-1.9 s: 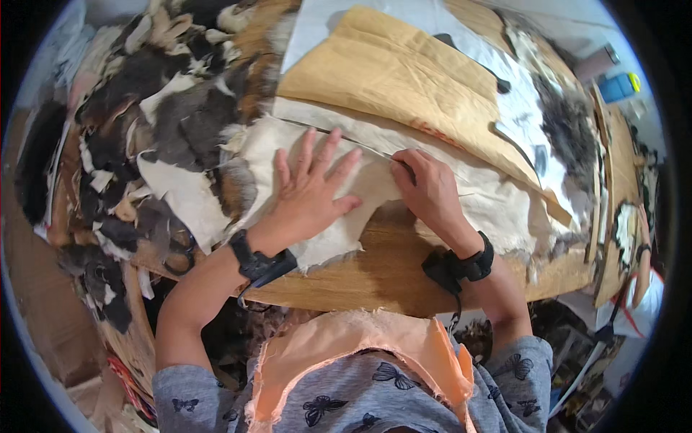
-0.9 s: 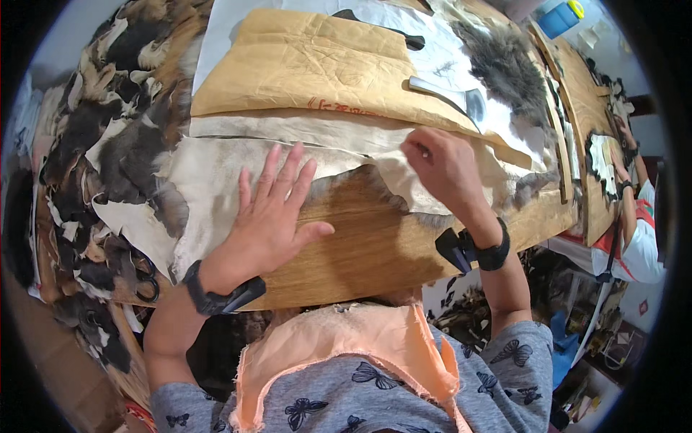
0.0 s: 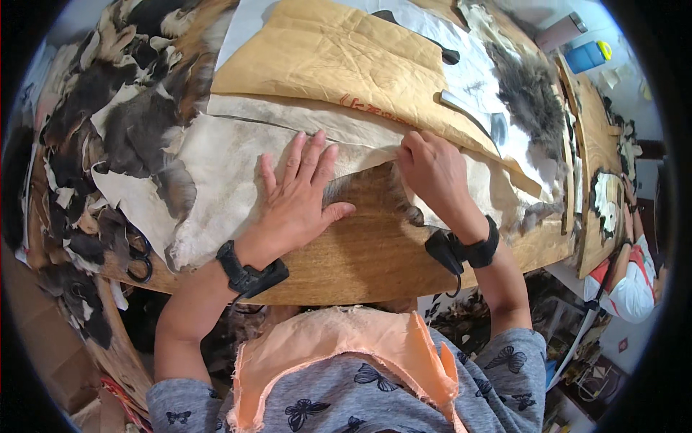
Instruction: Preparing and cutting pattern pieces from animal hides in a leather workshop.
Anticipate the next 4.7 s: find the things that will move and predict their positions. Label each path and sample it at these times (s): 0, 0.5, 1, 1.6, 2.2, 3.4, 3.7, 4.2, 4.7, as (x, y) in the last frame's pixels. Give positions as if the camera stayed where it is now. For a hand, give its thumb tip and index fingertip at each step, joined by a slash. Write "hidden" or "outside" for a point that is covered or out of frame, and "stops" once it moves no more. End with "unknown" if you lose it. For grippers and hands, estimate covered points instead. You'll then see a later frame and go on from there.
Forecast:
silver fur-cutting knife: (478, 116) (460, 103) (467, 91) (431, 201) (318, 193) (348, 192) (330, 185) (309, 172) (409, 215)
left hand: (344, 206)/(328, 148) (354, 215)/(330, 156) (358, 206)/(334, 153) (407, 204)/(400, 155) (348, 180)/(331, 165) (379, 180)/(352, 164) (358, 170)/(333, 158) (332, 157)/(318, 155) (423, 204)/(420, 171)
right hand: (403, 149)/(410, 149) (470, 113)/(470, 100) (471, 101)/(466, 84) (424, 207)/(415, 181) (406, 147)/(393, 132) (389, 154)/(383, 149) (385, 145)/(379, 141) (417, 115)/(410, 113) (411, 218)/(388, 192)

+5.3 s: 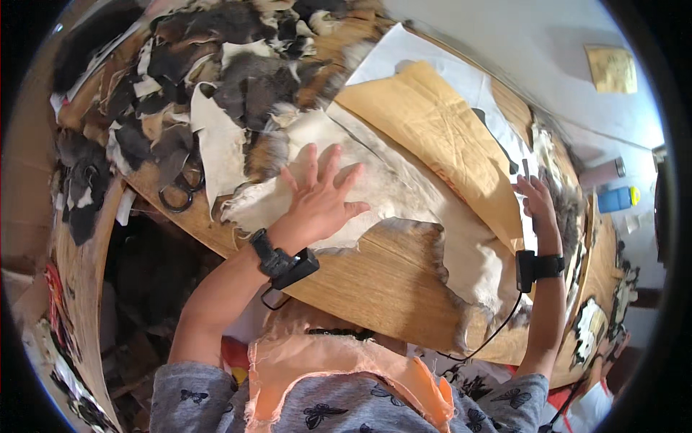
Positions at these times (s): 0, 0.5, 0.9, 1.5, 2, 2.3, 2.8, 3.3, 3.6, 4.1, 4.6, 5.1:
silver fur-cutting knife: (528, 173) (512, 252) (457, 308) (450, 294) (478, 302) (570, 268) (528, 207) (512, 202) (522, 218) stops
tan and white paper pattern: (449, 135) (451, 138) (403, 187) (389, 188) (413, 187) (475, 134) (488, 157) (487, 153) (497, 155) stops
left hand: (366, 207)/(357, 167) (276, 150)/(275, 136) (251, 171)/(256, 168) (261, 224)/(270, 220) (279, 192)/(283, 192) outside (387, 47)/(382, 50) (383, 92)/(387, 85) (356, 71)/(360, 66) (383, 86)/(389, 76) (406, 108)/(413, 98) (458, 204)/(470, 203)
right hand: (520, 179)/(519, 184) (499, 257)/(501, 256) (463, 311)/(457, 304) (451, 305)/(450, 285) (473, 315)/(480, 297) (547, 269)/(564, 253) (510, 206)/(520, 190) (495, 190)/(501, 182) (549, 250)/(553, 245) (560, 316)/(559, 317) (570, 330)/(565, 329) (530, 302)/(525, 296)

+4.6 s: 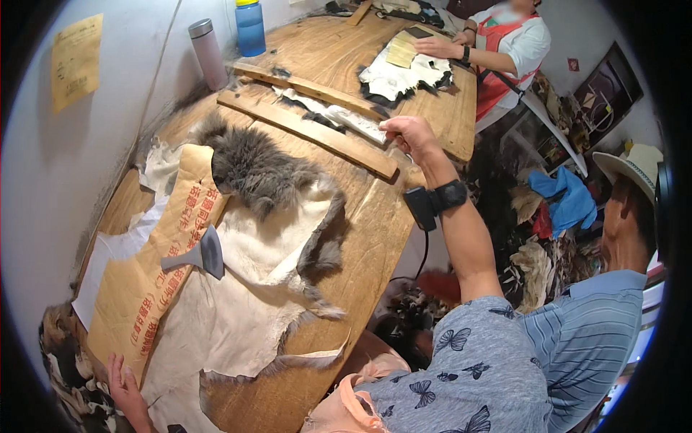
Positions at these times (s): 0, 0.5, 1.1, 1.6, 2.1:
left hand: (124, 371)/(118, 357) (168, 392)/(165, 382) (215, 425)/(217, 423) (198, 406)/(203, 397) (245, 391)/(231, 352)
right hand: (384, 124)/(383, 131) (265, 311)/(264, 305) (254, 409)/(249, 406) (361, 288)/(368, 284) (264, 387)/(268, 377)

